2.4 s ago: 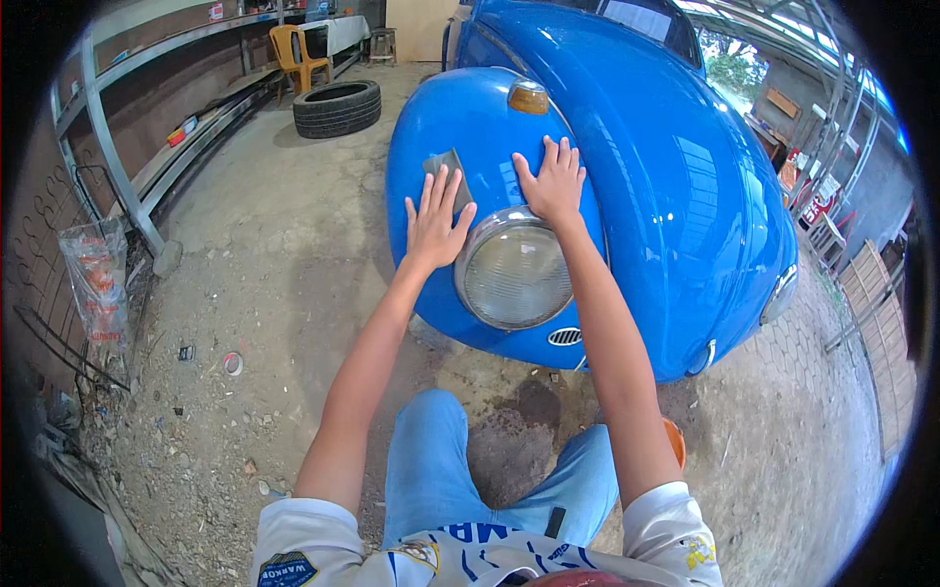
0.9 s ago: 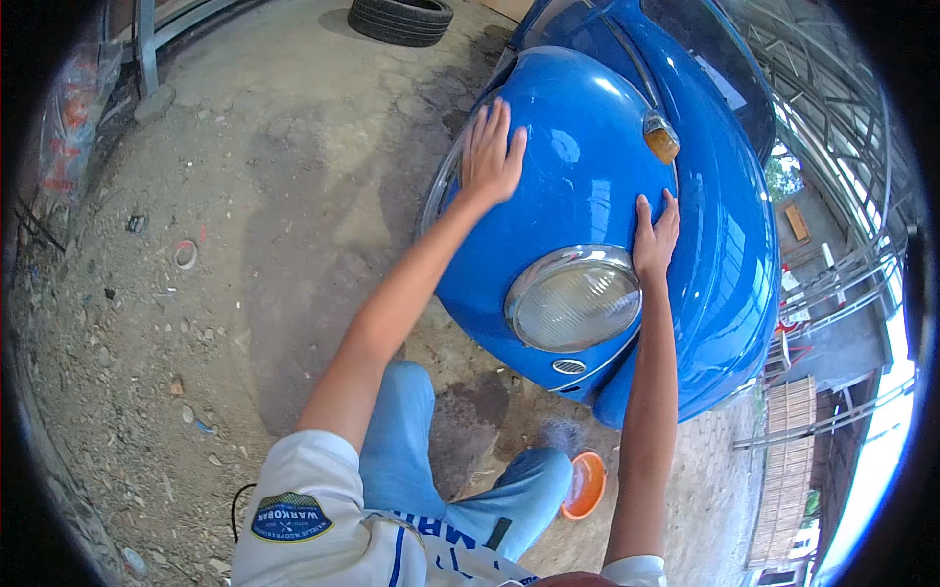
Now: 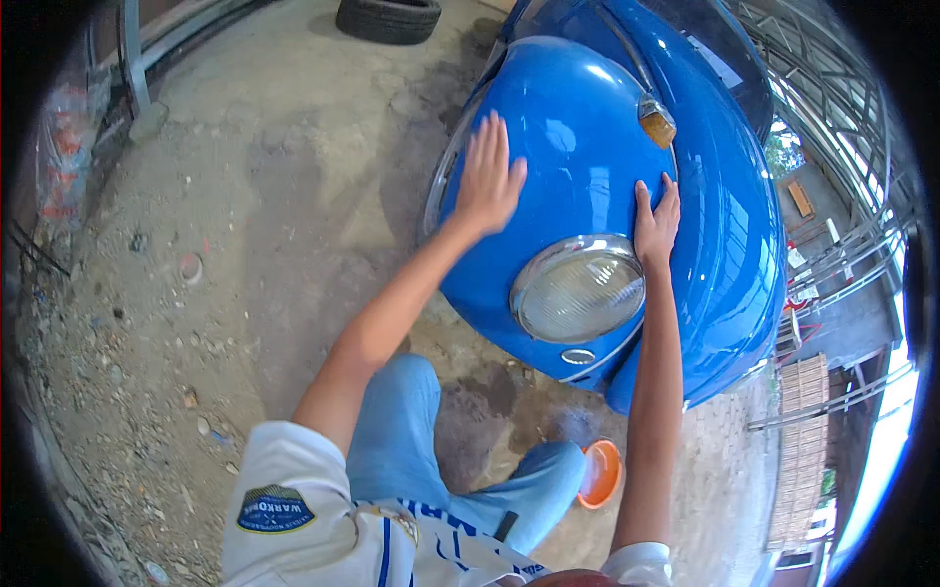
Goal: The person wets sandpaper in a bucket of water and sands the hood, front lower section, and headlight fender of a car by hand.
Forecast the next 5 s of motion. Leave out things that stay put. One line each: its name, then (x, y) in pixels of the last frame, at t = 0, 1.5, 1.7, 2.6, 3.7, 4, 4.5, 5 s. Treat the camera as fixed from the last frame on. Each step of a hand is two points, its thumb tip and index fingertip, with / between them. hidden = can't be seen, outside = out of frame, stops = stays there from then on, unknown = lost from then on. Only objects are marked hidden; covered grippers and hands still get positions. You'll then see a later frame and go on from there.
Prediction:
left hand: (528, 154)/(501, 112) (527, 87)/(488, 71) (542, 166)/(504, 111) (588, 135)/(569, 88) (590, 190)/(594, 135) (582, 223)/(585, 163) (596, 200)/(582, 147) (597, 171)/(588, 124)

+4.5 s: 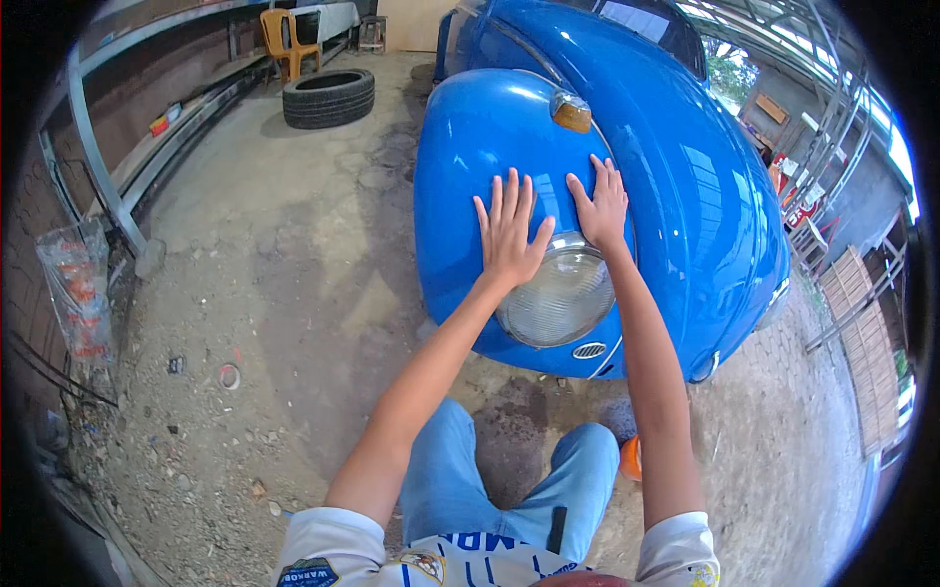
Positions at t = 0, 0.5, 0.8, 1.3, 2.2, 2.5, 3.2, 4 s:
grey sandpaper sheet: hidden hidden hidden hidden (482, 193) (482, 120) (500, 145) (524, 180)
left hand: (541, 207)/(512, 166) (534, 180)/(511, 142) (515, 126)/(486, 100) (516, 106)/(478, 87) (542, 203)/(515, 147) (545, 126)/(515, 92) (556, 206)/(538, 148) (489, 128)/(518, 135)

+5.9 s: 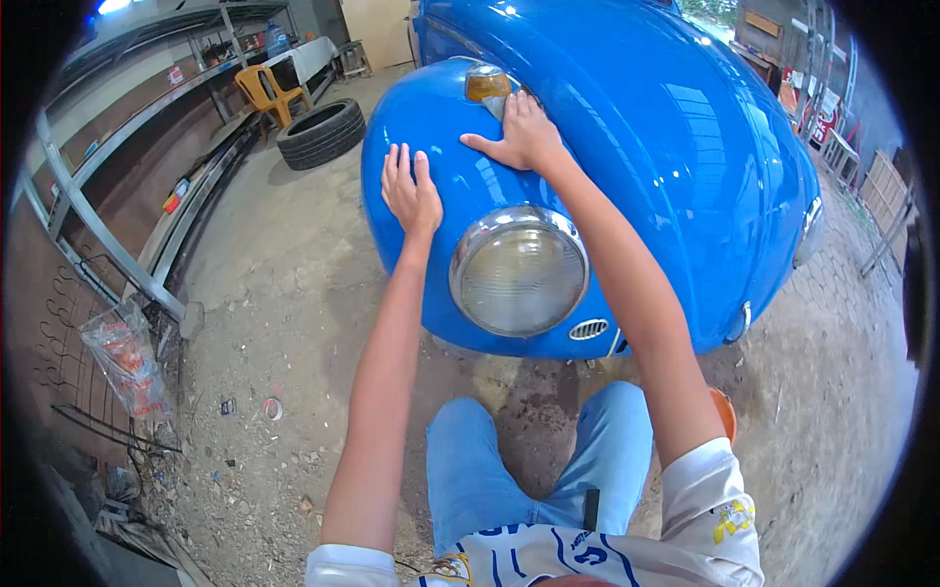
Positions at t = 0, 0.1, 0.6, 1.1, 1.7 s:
grey sandpaper sheet: (505, 112) (521, 126) (565, 91) (530, 68) (538, 72)
left hand: (420, 154)/(403, 145) (420, 152)/(404, 145) (463, 137)/(412, 138) stops
right hand: (464, 139)/(519, 93) (478, 161)/(525, 110) (568, 66)/(573, 71) (525, 84)/(515, 67) (537, 82)/(525, 59)

